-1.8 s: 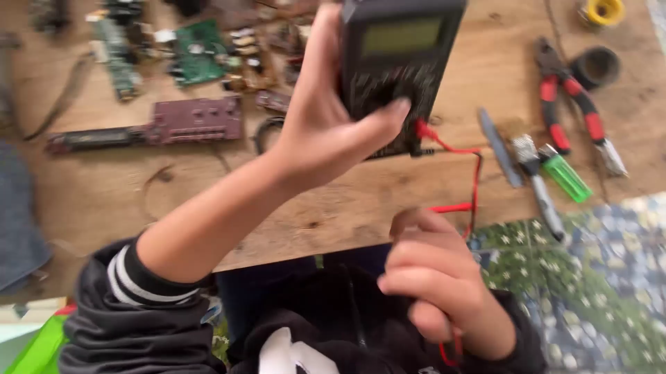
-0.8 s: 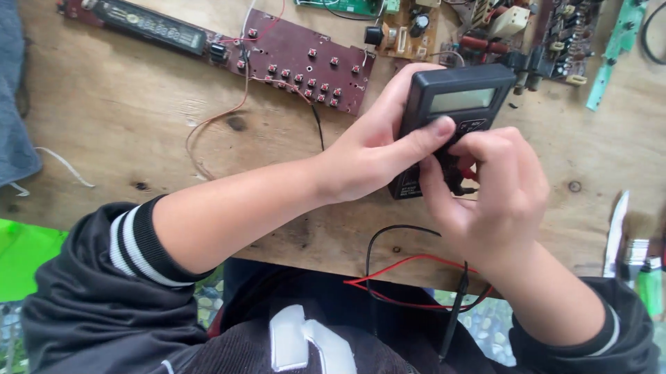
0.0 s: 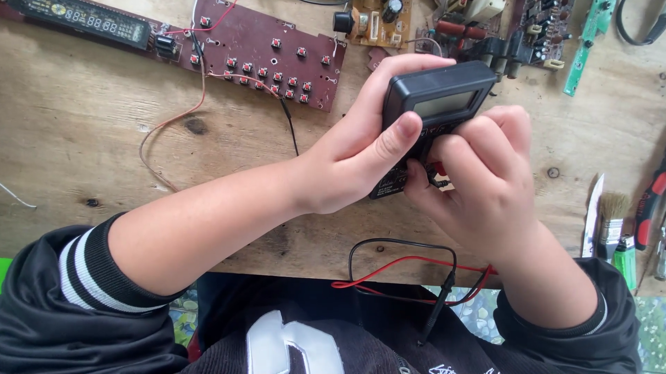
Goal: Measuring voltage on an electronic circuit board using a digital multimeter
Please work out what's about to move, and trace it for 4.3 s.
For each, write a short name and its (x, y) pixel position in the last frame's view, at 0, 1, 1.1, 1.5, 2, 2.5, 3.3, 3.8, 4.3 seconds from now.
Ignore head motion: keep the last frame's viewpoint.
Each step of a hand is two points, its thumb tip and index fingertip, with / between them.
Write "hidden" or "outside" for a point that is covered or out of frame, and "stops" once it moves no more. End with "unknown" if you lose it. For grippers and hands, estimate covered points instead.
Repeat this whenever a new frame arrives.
black digital multimeter: (432, 127) (428, 119) (432, 123) (426, 125) (414, 133) (411, 132) outside (545, 175) (512, 187)
left hand: (413, 125)/(445, 65) (401, 143)/(441, 73) (406, 145)/(447, 75) (398, 127)/(444, 65) (388, 105)/(438, 66) (383, 89)/(434, 60) (444, 222)/(482, 143) (426, 303)/(481, 312) (429, 299)/(459, 277)
right hand: (415, 151)/(442, 170) (411, 151)/(429, 157) (427, 147)/(428, 160) (426, 144)/(423, 152) (405, 157)/(425, 158) (408, 162)/(434, 139) (641, 120)/outside (534, 183)/(562, 174) (539, 282)/(550, 269)

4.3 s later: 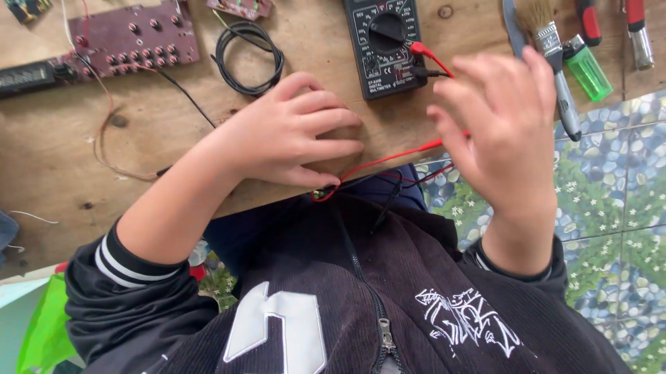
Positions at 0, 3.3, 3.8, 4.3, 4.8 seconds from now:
red test probe with lead: (432, 144) (440, 36) (304, 272) (350, 312) (422, 209)
black test probe with lead: (387, 206) (260, 302) (372, 294) (384, 212) (342, 206)
left hand: (342, 174)/(355, 143) outside (292, 337)/(304, 367) (282, 345)/(309, 306) outside/(321, 362)
right hand: (433, 114)/(439, 98) (651, 222)/(598, 200) (338, 302)/(319, 283) (372, 317)/(364, 312) (429, 142)/(423, 108)

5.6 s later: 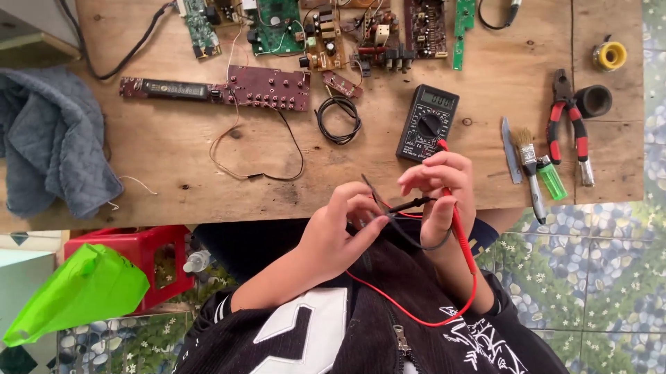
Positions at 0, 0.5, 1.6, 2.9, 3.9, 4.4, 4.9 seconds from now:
red test probe with lead: (457, 223) (426, 229) (439, 231) (399, 233) (387, 227) (375, 134) (296, 87)
black test probe with lead: (408, 205) (383, 223) (346, 229) (353, 204) (260, 214) (212, 163) (252, 71)
left hand: (385, 223)/(372, 202) (383, 230)/(376, 232) (245, 187)/(258, 180) (329, 240)/(324, 197) (265, 212)/(267, 203) (213, 148)/(225, 140) (231, 58)/(247, 72)
right hand: (453, 207)/(425, 172) (389, 201)/(396, 193) (402, 213)/(411, 213) (369, 200)/(377, 203) (369, 200)/(353, 187) (316, 109)/(335, 123) (281, 83)/(278, 75)

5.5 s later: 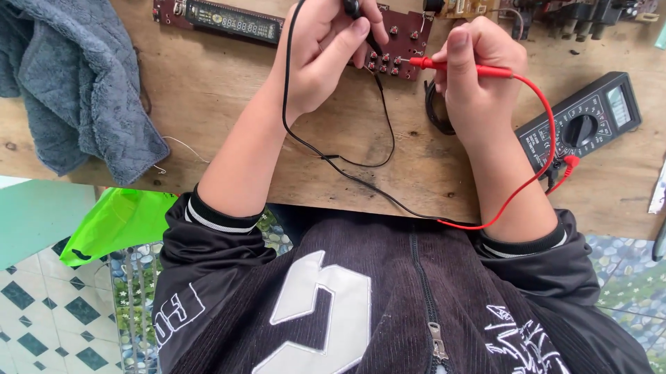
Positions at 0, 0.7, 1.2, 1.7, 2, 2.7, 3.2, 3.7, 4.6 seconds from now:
red test probe with lead: (463, 69) (437, 70) (437, 67) (437, 71) stops
black test probe with lead: (364, 28) (365, 31) (365, 35) (368, 45) (369, 46) (371, 47) (362, 44) (354, 45) (354, 51)
left hand: (364, 22)/(377, 26) (366, 25)/(376, 33) (364, 26)/(377, 44) (361, 27)/(376, 51) (362, 28)/(377, 51) (365, 32)/(378, 55) (365, 41)/(373, 57) (365, 47)/(372, 64) (367, 58)/(365, 74)
right hand: (454, 29)/(442, 67) (416, 40)/(434, 74) (417, 35)/(435, 72) (419, 39)/(438, 75) (416, 41)/(435, 75) (415, 42)/(432, 76) stops

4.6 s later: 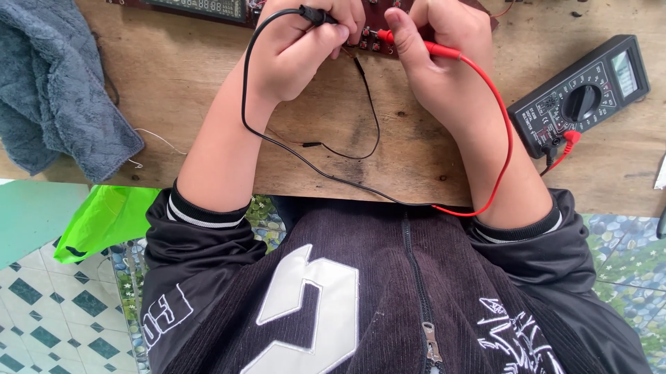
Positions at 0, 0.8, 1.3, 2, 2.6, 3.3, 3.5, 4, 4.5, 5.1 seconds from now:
red test probe with lead: (418, 45) (420, 34) (406, 27) (417, 15) (408, 23) (418, 12) (418, 4) (419, 0) (422, 1) outside
black test probe with lead: (325, 19) (339, 7) (345, 2) (344, 7) (341, 13) outside stops
left hand: (340, 26)/(339, 46) (350, 2)/(347, 20) (360, 23)/(351, 5) (365, 30)/(351, 13) (369, 28)/(355, 20) (367, 27)/(356, 12) (366, 26)/(357, 11) (367, 27)/(357, 15) (370, 22)/(354, 15) (371, 18)/(361, 12)
right hand: (392, 11)/(412, 45) (377, 27)/(396, 30) (369, 28)/(380, 25) (383, 21)/(384, 21) (380, 25)/(384, 25) (382, 17)/(390, 22) (380, 18)/(386, 15) (382, 14)/(384, 10) (388, 12)/(387, 9) (402, 6)/(405, 5)

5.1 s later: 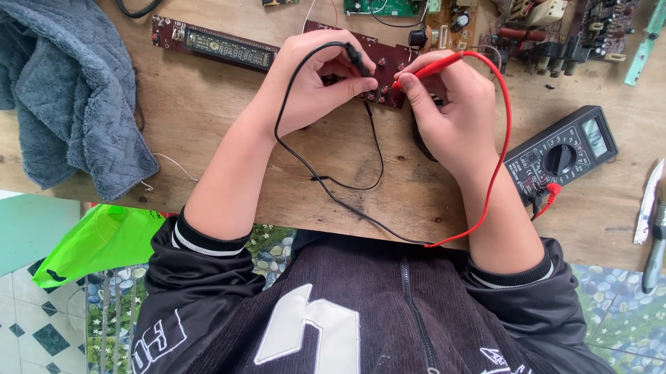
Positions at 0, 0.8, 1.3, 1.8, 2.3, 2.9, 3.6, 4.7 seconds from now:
red test probe with lead: (432, 69) (427, 71) (427, 73) (427, 79) (424, 88) (422, 87) (432, 86) (438, 82)
black test probe with lead: (357, 61) (362, 73) (366, 68) (368, 67) (367, 67) (368, 69) (368, 74) (358, 45)
left hand: (378, 82)/(370, 77) (381, 88)/(379, 77) (382, 81)/(380, 75) stops

